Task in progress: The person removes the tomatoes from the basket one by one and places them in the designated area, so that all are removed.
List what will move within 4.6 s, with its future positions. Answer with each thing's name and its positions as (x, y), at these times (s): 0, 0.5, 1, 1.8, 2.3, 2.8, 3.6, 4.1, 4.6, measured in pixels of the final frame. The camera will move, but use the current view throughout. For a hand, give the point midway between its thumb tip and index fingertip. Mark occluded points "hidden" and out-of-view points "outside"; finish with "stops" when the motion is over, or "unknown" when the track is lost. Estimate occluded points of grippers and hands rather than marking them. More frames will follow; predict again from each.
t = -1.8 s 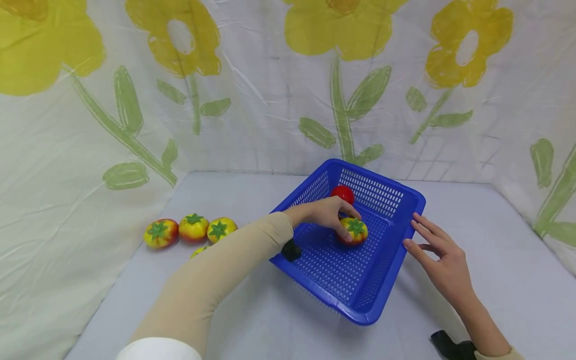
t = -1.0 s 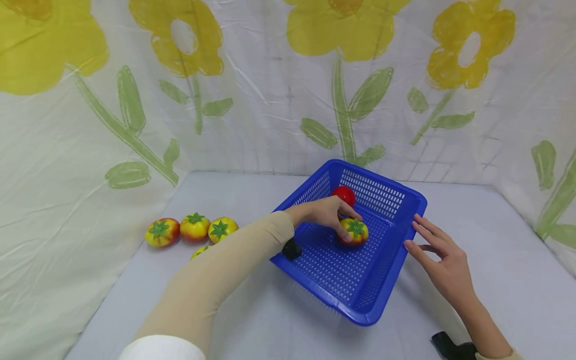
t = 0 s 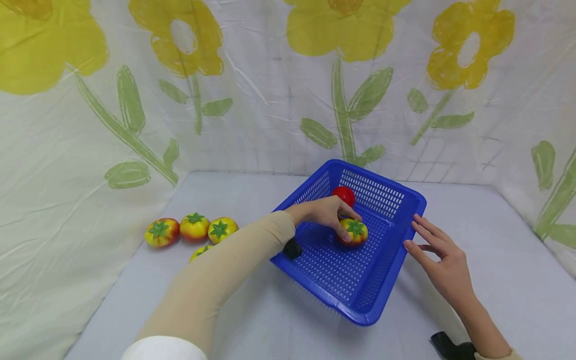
red and yellow tomato: (354, 233) (354, 233) (354, 233) (353, 218) (355, 199) (344, 192) (321, 192) (315, 200) (307, 201)

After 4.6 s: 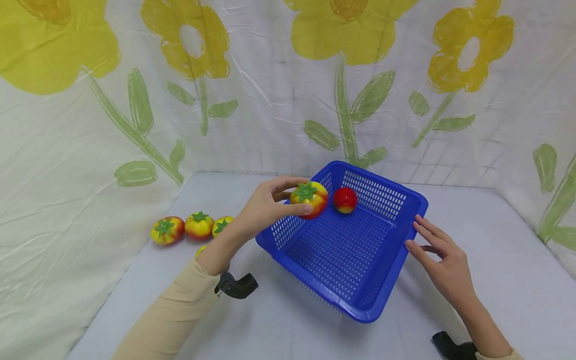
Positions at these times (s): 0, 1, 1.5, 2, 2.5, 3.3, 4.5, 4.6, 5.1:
red and yellow tomato: (310, 199) (293, 208) (265, 210) (215, 216) (175, 228) (176, 239) (185, 249) stops
left hand: (305, 195) (288, 203) (258, 206) (208, 212) (170, 226) (166, 238) (176, 244) stops

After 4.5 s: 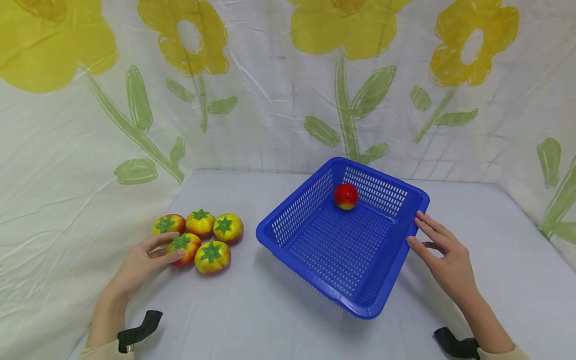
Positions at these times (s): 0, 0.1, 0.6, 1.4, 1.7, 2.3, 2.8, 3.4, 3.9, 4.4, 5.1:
left hand: (176, 242) (177, 243) (176, 242) (170, 236) (169, 234) (179, 224) (250, 206) (300, 192) (319, 189) (346, 188) (355, 182)

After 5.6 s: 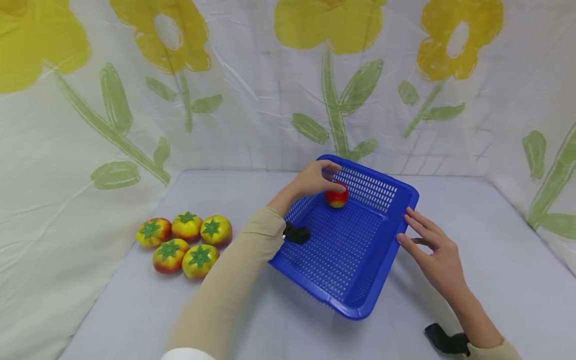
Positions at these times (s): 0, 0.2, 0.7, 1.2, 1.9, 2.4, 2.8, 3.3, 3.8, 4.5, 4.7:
red and yellow tomato: (337, 195) (337, 195) (337, 195) (342, 196) (343, 197) (345, 192) (349, 190) (350, 187) (349, 184) (352, 173) (349, 172)
left hand: (340, 179) (342, 180) (337, 184) (340, 191) (340, 193) (342, 189) (346, 187) (347, 183) (348, 179) (350, 169) (350, 167)

